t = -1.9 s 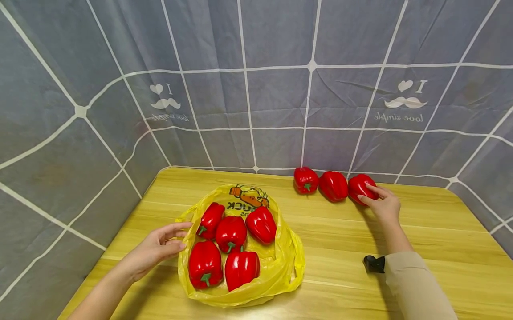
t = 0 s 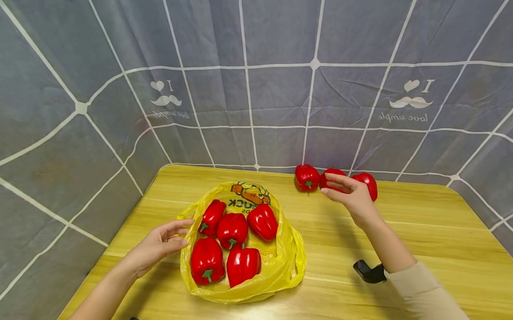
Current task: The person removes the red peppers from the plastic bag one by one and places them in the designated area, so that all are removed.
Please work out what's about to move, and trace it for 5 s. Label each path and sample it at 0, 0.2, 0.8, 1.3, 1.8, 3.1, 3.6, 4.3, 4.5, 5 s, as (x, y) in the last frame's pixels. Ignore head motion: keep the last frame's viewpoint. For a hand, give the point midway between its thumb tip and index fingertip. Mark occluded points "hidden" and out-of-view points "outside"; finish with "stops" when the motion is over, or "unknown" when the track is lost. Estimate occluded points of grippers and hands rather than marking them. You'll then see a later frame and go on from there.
red bell pepper: (262, 222) (262, 222) (262, 222) (262, 222) (262, 223) (260, 221) (261, 219) (263, 212) (266, 209) (280, 199)
right hand: (320, 182) (308, 188) (278, 202) (262, 211) (261, 215) (255, 223) (256, 220) (261, 211) (265, 207) (279, 197)

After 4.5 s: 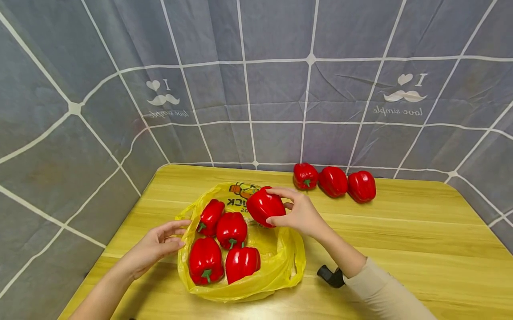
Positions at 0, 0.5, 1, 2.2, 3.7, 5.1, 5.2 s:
red bell pepper: (265, 207) (279, 197) (296, 195) (345, 194) (394, 208) (389, 191) (390, 190)
right hand: (264, 206) (278, 195) (296, 193) (346, 191) (397, 203) (390, 187) (389, 187)

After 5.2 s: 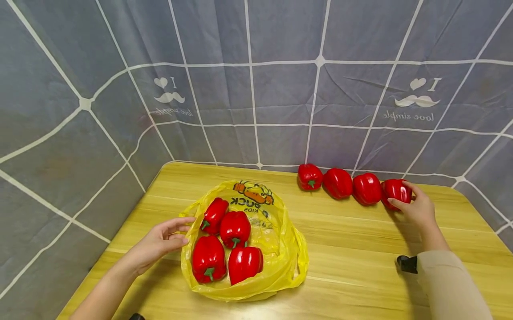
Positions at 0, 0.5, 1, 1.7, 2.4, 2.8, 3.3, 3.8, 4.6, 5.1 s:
right hand: (395, 190) (396, 188) (397, 186) (352, 190) (297, 219) (268, 234) (247, 248) (240, 258) (240, 265) (240, 266)

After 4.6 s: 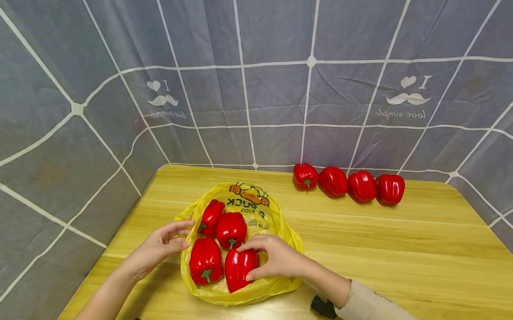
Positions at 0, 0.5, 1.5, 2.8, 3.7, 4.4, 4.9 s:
red bell pepper: (241, 268) (241, 268) (245, 265) (246, 263) (247, 249) (261, 231) (272, 221)
right hand: (237, 266) (238, 266) (242, 263) (245, 261) (249, 243) (262, 228) (275, 219)

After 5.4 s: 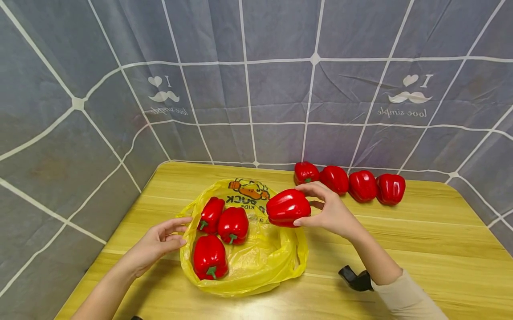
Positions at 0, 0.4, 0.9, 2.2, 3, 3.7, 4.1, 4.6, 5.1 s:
red bell pepper: (289, 208) (301, 202) (315, 199) (316, 204) (315, 203) (314, 203) (312, 202) stops
right hand: (292, 206) (305, 199) (319, 195) (321, 199) (319, 198) (316, 197) (315, 196) (314, 196) (317, 193)

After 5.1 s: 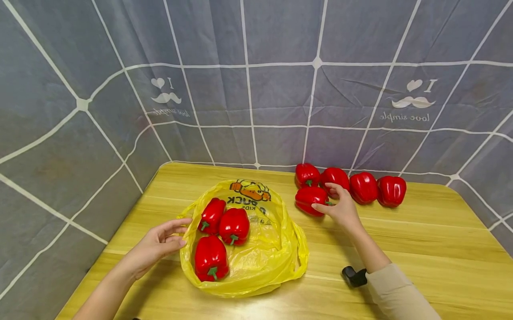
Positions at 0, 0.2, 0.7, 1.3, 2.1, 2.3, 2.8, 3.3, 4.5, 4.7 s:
right hand: (318, 194) (318, 193) (314, 190) (299, 190) (269, 185) (259, 184) (238, 192) (226, 201) (225, 225) (227, 227)

